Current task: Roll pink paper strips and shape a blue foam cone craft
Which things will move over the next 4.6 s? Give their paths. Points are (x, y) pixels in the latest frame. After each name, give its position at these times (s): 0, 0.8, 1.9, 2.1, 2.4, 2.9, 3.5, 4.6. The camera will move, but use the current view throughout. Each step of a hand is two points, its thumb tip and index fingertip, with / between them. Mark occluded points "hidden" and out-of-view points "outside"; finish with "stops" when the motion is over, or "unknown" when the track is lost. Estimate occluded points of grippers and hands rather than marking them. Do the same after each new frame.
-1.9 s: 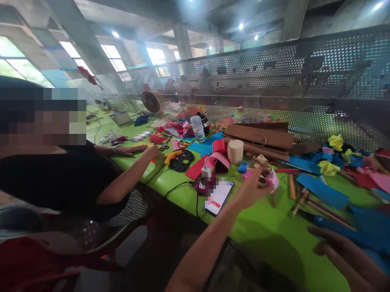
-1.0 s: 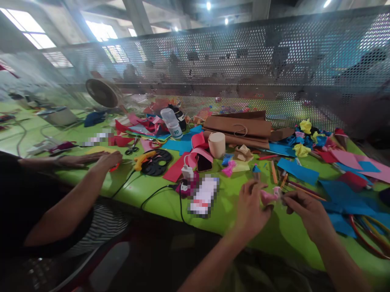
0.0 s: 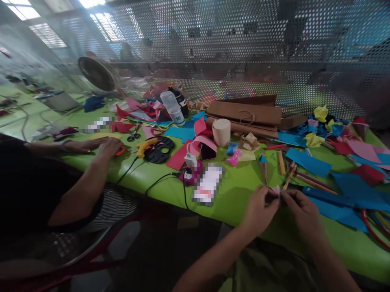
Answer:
pink clay in clear plastic wrap: (276, 192) (277, 192) (284, 199) (285, 200) (287, 201) (284, 200) (285, 200) (288, 199)
left hand: (277, 201)/(277, 200) (275, 201)/(278, 200) (284, 208)/(284, 192) (285, 213)/(286, 193) (286, 209)/(284, 203) (282, 204)/(281, 205) (278, 197)/(275, 192) (289, 200)/(287, 202)
right hand: (282, 194)/(281, 197) (281, 200)/(280, 196) (294, 200)/(293, 202) (295, 201)/(293, 202) (299, 202)/(298, 203) (297, 199)/(296, 202) (300, 202)/(300, 202) outside

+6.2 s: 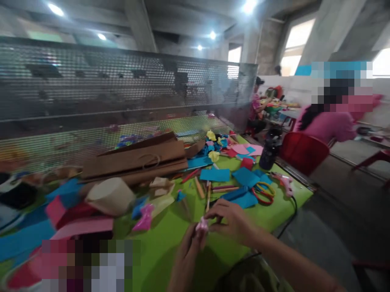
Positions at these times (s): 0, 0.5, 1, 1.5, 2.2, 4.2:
pink clay in clear plastic wrap: (202, 227) (204, 232) (205, 233) (201, 233) (200, 235) hidden
left hand: (201, 228)/(201, 224) (208, 233)/(208, 239) (208, 231)/(208, 237) (206, 228)/(204, 238) (206, 235)/(205, 246) (142, 209)/(124, 202)
right hand: (206, 228)/(204, 221) (207, 235)/(204, 228) (205, 238)/(203, 230) (206, 233)/(202, 232) (210, 231)/(211, 229) unknown

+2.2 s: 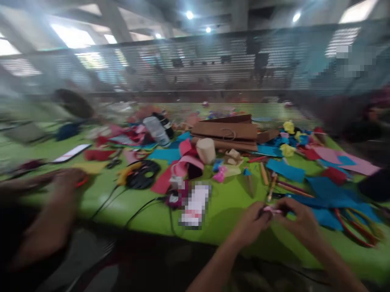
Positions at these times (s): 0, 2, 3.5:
pink clay in clear plastic wrap: (271, 211) hidden (205, 170)
left hand: (270, 215)/(267, 223) (223, 166)/(214, 156) (254, 178)/(263, 179)

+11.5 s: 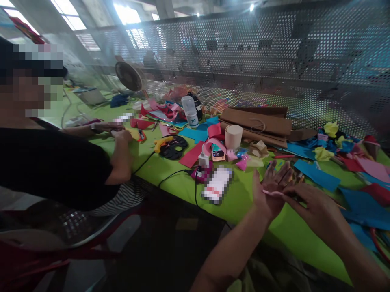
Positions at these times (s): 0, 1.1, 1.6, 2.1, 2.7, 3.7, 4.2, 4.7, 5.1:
thin pink strip: (274, 193) (275, 189) (276, 193) (275, 191) (276, 192) hidden hidden (283, 194) (290, 212)
left hand: (257, 168)/(276, 161) (257, 168)/(278, 161) (257, 168)/(279, 162) (257, 168)/(278, 161) (257, 167)/(278, 161) (276, 174)/(290, 162) (298, 178)/(289, 163) (266, 171)/(286, 166) (270, 172)/(289, 170)
right hand: (284, 197)/(282, 195) (283, 193)/(283, 190) (286, 192)/(284, 192) (287, 192)/(283, 193) (286, 193)/(284, 190) (272, 176)/(276, 153) (265, 175)/(269, 153) (287, 148)/(283, 129) (284, 154)/(288, 136)

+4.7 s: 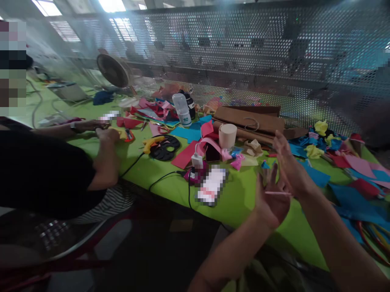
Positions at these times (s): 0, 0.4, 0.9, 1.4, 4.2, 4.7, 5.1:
thin pink strip: (278, 193) (284, 210) (294, 236) (295, 229) (297, 170) stops
brown cone with blue top: (265, 168) (265, 168) (265, 168) (272, 173) hidden (310, 166) (311, 166)
left hand: (261, 171)/(281, 165) (265, 172)/(283, 169) (251, 168)/(255, 166) (274, 179)/(261, 175) unknown
right hand: (282, 148)/(277, 128) (279, 153)/(282, 135) (299, 229)/(289, 224) (299, 241)/(298, 243) (297, 175)/(299, 171) (298, 178)/(300, 172) (300, 178)/(299, 172)

